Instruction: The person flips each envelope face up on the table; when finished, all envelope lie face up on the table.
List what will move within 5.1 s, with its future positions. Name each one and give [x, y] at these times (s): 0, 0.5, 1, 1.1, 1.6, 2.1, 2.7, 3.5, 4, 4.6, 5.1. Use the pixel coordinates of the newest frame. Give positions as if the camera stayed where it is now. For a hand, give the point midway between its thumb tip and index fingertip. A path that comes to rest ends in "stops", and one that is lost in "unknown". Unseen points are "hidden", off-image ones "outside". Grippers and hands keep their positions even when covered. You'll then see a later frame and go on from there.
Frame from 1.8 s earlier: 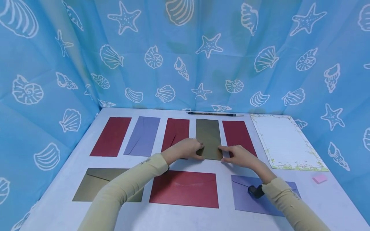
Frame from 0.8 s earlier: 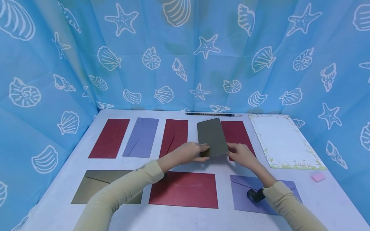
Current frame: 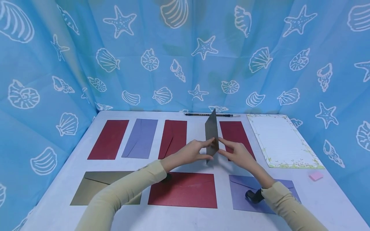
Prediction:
gold envelope: [212, 136] [207, 136] [201, 135] [199, 136] [198, 138] [201, 139] stops
left hand: [215, 148] [209, 144] [199, 142] [197, 143] [193, 147] [193, 149] [194, 151] [199, 159] [201, 157] [218, 155] [229, 155]
right hand: [219, 144] [211, 145] [207, 155] [207, 155] [208, 156] [213, 157] [215, 156] [214, 159] [217, 156] [237, 153] [250, 154]

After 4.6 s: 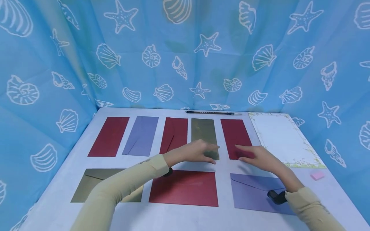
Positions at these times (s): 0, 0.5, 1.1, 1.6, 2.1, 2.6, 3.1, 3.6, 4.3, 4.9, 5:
left hand: [219, 154] [231, 154] [235, 152] [233, 155] [232, 156] [236, 153] [236, 155] [240, 153] [245, 151] [237, 139] [235, 139]
right hand: [238, 152] [252, 153] [254, 157] [254, 157] [260, 156] [258, 153] [257, 152] [259, 145] [256, 140] [241, 145] [240, 147]

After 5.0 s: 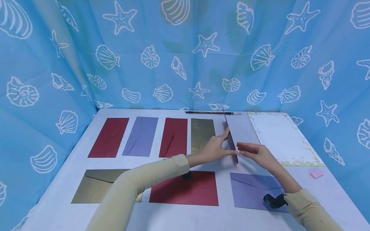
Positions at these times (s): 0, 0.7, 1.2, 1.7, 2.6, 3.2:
dark red envelope: [230, 134] [235, 137] [235, 138] stops
left hand: [234, 138] [232, 142] [229, 146] [229, 149] [231, 156] [231, 156]
right hand: [239, 146] [241, 150] [243, 150] [246, 149] [247, 156] [247, 156]

